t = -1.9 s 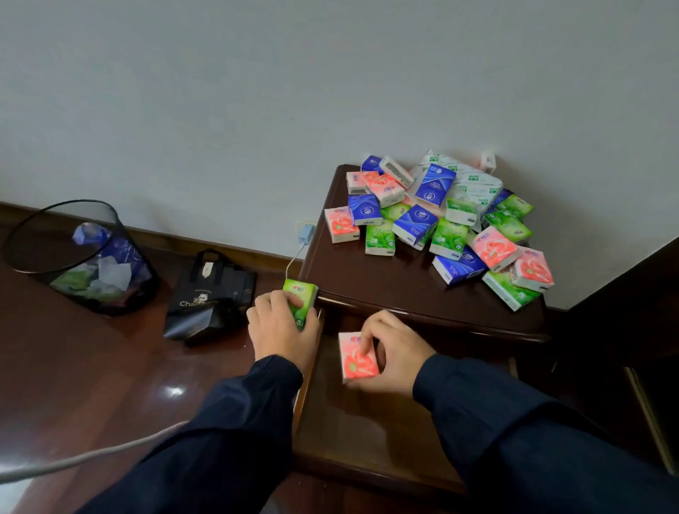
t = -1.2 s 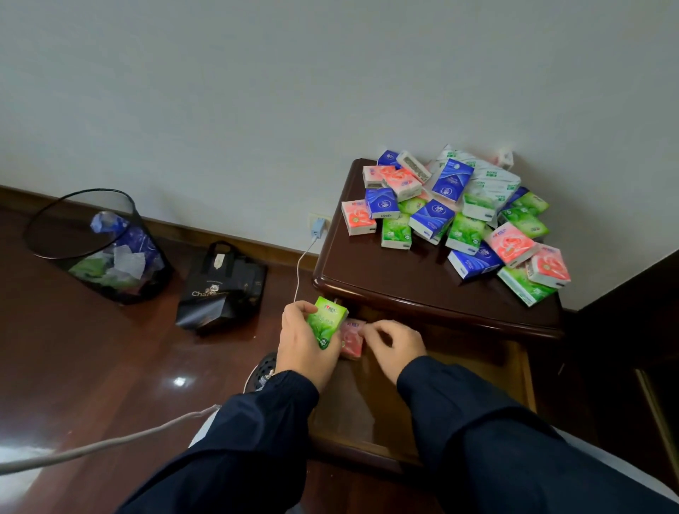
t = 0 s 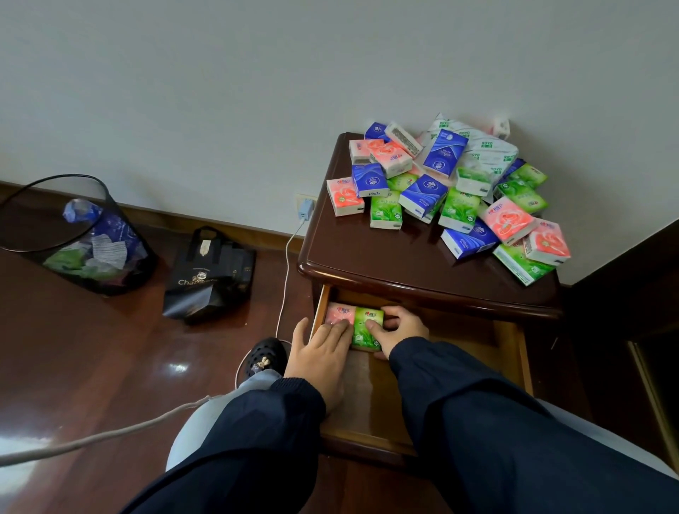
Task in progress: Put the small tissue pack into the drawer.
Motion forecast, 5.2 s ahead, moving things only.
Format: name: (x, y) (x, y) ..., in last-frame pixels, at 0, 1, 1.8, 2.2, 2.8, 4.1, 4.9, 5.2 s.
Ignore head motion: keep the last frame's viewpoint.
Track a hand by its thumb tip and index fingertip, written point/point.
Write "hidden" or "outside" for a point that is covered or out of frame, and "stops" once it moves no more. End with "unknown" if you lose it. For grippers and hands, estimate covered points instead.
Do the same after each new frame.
blue tissue pack: (369, 179) (369, 179) (380, 196) (373, 236) (352, 275) (302, 332) (373, 376) (366, 372)
blue tissue pack: (423, 197) (421, 192) (418, 206) (421, 230) (415, 260) (330, 367) stops
left hand: (339, 372)/(347, 324) (381, 209)/(364, 180) (389, 210)/(367, 171) (370, 247)/(360, 217) (358, 280)/(350, 281) (298, 326)/(295, 325) (317, 340)/(313, 321) (317, 340)/(312, 322)
right hand: (365, 321)/(378, 311) (413, 204)/(436, 184) (408, 220)/(434, 178) (406, 258)/(418, 223) (402, 275)/(428, 257) (331, 366)/(347, 365) (366, 374)/(385, 365) (364, 377)/(381, 363)

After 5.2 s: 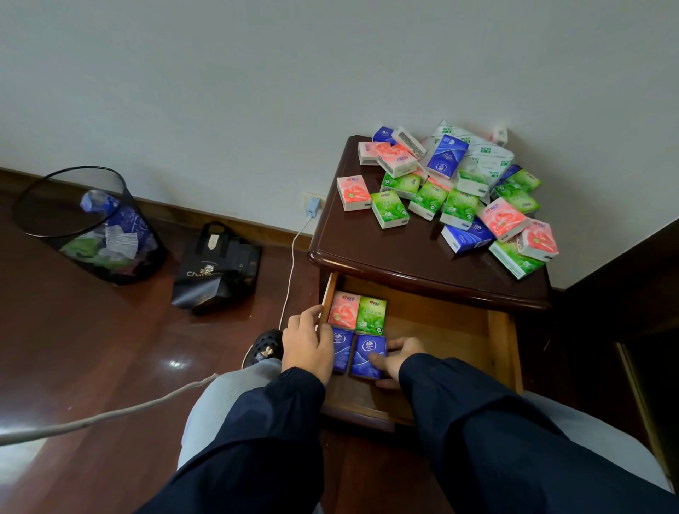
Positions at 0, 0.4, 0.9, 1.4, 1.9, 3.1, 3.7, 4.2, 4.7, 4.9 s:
pink tissue pack: (344, 311) (344, 311) (344, 311) (350, 285) hidden hidden hidden hidden hidden hidden
green tissue pack: (371, 316) (371, 316) (371, 316) (374, 291) hidden hidden hidden hidden hidden hidden
blue tissue pack: (368, 356) (364, 353) (363, 350) (370, 316) (374, 298) hidden hidden (374, 298) stops
blue tissue pack: (339, 350) (339, 350) (339, 348) (343, 311) (349, 293) hidden hidden hidden (349, 291) (349, 291)
pink tissue pack: (503, 218) (503, 218) (503, 218) (503, 218) (503, 218) (512, 219) (517, 223) (344, 291) (301, 314) (308, 315)
pink tissue pack: (537, 240) (537, 240) (537, 240) (537, 240) (537, 240) (537, 238) (559, 231) (422, 316) (351, 337) (341, 326)
left hand: (324, 323)/(320, 307) (325, 323)/(320, 306) (324, 326)/(321, 308) (331, 321)/(320, 306) (336, 318)/(320, 304) (521, 229)/(521, 191) (536, 236)/(513, 187) (372, 304)/(335, 267) (318, 313)/(288, 296) (314, 316)/(292, 298)
right hand: (367, 360)/(383, 348) (360, 360)/(387, 342) (338, 375)/(381, 330) (346, 332)/(384, 302) (349, 306)/(388, 296) (516, 245)/(550, 235) (537, 240)/(576, 232) (413, 349)/(419, 310) (347, 330)/(359, 335) (338, 325)/(347, 327)

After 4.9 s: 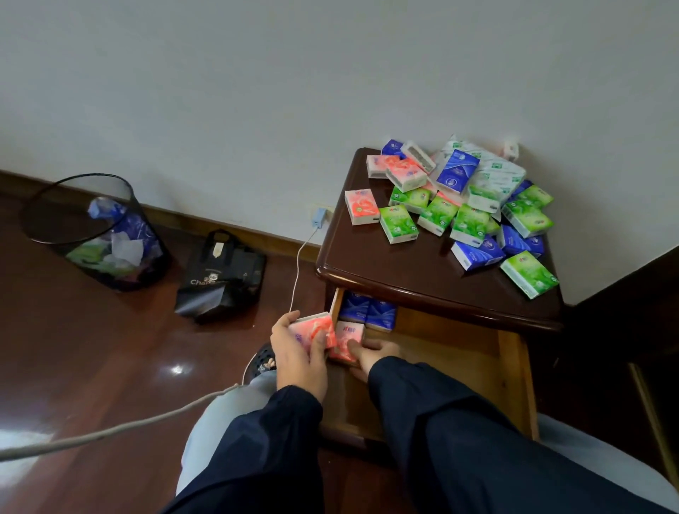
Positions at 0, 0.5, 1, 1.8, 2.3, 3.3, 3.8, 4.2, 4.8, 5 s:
pink tissue pack: (314, 332) (318, 330) (364, 357) (379, 367) (375, 345) stops
pink tissue pack: (362, 206) (362, 206) (362, 206) (362, 206) (362, 206) (362, 206) (364, 203) (366, 221) (324, 306) (309, 333)
green tissue pack: (398, 224) (398, 224) (398, 224) (398, 224) (398, 224) (398, 224) (394, 232) (401, 240) (399, 318) (385, 360)
left hand: (320, 333)/(298, 314) (317, 329)/(303, 313) (357, 353)/(360, 332) (349, 368)/(354, 336) (349, 373)/(354, 337) (360, 290)/(365, 259) (371, 229)/(366, 188) (380, 235)/(369, 223) (339, 328)/(300, 282) (332, 349)/(287, 309)
right hand: (345, 341)/(354, 344) (357, 338)/(361, 341) (366, 338)/(357, 359) (380, 359)/(394, 363) (375, 349)/(390, 345) (397, 260)/(405, 229) (391, 263)/(408, 256) (391, 261)/(400, 235) (385, 339)/(398, 302) (357, 375)/(376, 360)

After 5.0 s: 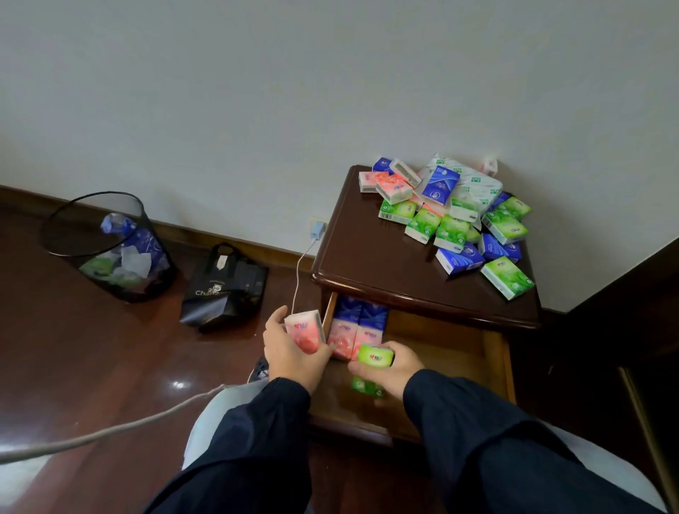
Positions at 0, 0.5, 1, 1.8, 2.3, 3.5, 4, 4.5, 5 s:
pink tissue pack: (304, 332) (298, 340) (295, 338) (338, 367) (357, 384) (370, 385) stops
green tissue pack: (375, 356) (335, 382) (331, 378) (333, 375) stops
left hand: (325, 346)/(284, 310) (322, 343)/(291, 322) (320, 342)/(288, 317) (324, 337)/(332, 323) (321, 345)/(318, 330) (346, 331)/(340, 310) (446, 272)/(445, 252) (484, 228)/(488, 200) (475, 220)/(472, 210)
right hand: (347, 369)/(366, 357) (328, 385)/(347, 378) (330, 381)/(342, 378) (337, 365)/(346, 358) (358, 387)/(374, 383) (390, 325)/(407, 318) (492, 298)/(516, 273) (491, 293)/(512, 270) (492, 294)/(511, 269)

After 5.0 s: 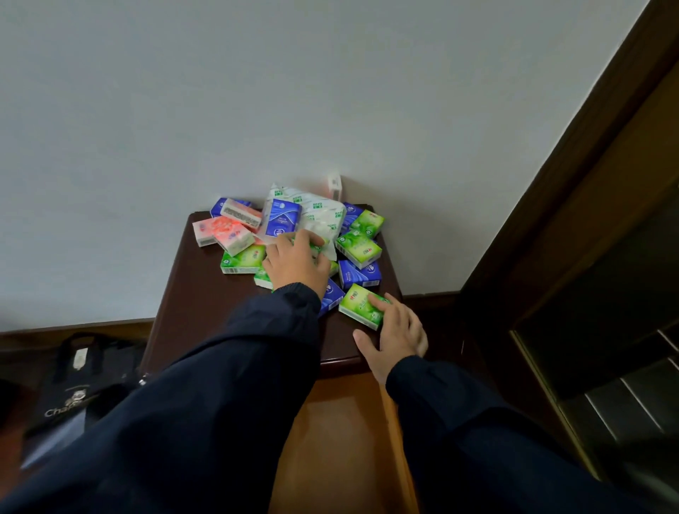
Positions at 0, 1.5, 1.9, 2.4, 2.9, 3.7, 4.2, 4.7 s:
green tissue pack: (363, 306) (297, 425) (305, 420) (285, 426) (265, 413) (269, 424) (273, 420) (274, 422)
green tissue pack: (309, 246) (212, 450) (212, 453) (210, 455) (218, 448) (314, 415) (307, 415) (301, 423)
left hand: (321, 255)/(316, 244) (223, 471)/(201, 470) (226, 470)/(203, 467) (224, 471)/(199, 464) (236, 472)/(195, 449) (276, 466)/(282, 416) (277, 467)/(284, 415) (272, 426)/(281, 397)
right hand: (360, 331)/(372, 297) (281, 425)/(306, 412) (298, 408)/(309, 391) (284, 423)/(308, 398) (233, 424)/(249, 427) (314, 399)/(327, 388) (307, 406)/(320, 389) (308, 375)/(324, 391)

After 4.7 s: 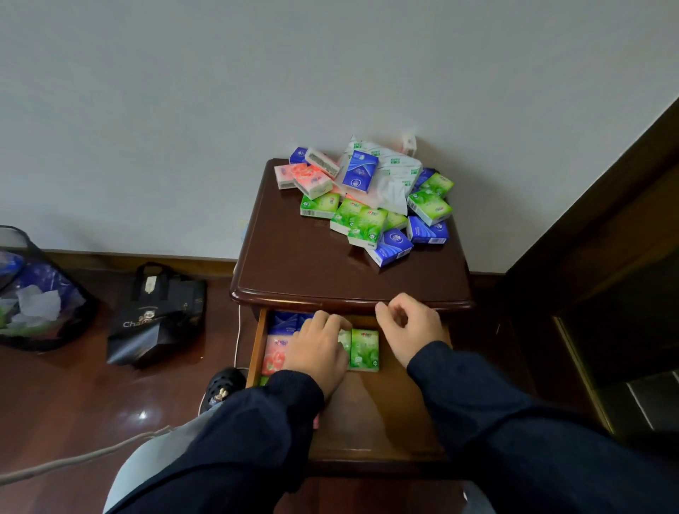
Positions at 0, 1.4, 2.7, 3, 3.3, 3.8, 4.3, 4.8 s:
green tissue pack: (367, 227) (323, 310) (296, 367) (304, 368) (316, 371) (371, 397) (367, 394) (366, 392)
blue tissue pack: (389, 247) (379, 258) (337, 393) stops
left hand: (342, 345)/(350, 324) (338, 326)/(311, 311) (311, 382)/(283, 370) (318, 386)/(291, 374) (331, 395)/(299, 369) (325, 413)/(321, 380) (322, 415)/(323, 387) (322, 412)/(320, 381)
right hand: (379, 307)/(392, 323) (365, 274)/(391, 260) (335, 383)/(348, 380) (339, 389)/(348, 382) (324, 361)/(336, 367) (366, 396)/(376, 385) (370, 400)/(382, 383) (348, 425)/(381, 372)

